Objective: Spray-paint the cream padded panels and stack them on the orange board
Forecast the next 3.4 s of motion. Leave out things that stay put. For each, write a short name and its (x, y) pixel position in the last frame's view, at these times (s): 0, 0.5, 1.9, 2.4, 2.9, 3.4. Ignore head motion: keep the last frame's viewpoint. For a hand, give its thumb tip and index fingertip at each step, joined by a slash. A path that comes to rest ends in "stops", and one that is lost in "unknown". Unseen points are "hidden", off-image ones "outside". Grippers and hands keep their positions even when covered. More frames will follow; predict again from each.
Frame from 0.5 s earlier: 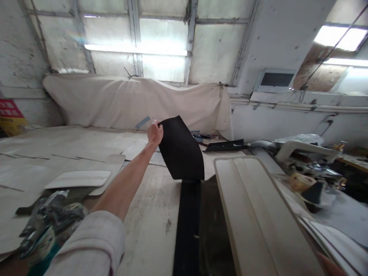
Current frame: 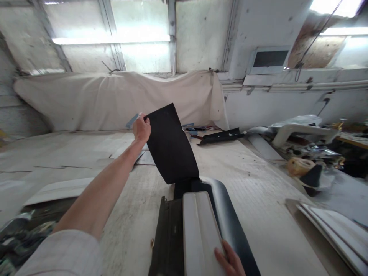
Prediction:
black masking sheet: (171, 147) (173, 147) (170, 152) (168, 152) (166, 183) (181, 271)
cream padded panel with dark olive flap: hidden hidden (203, 223) (207, 223) (212, 226) (208, 226)
left hand: (148, 119)/(147, 116) (150, 119)/(150, 117) (147, 127)/(147, 124) (142, 128)/(143, 125) (139, 178)/(143, 176) outside

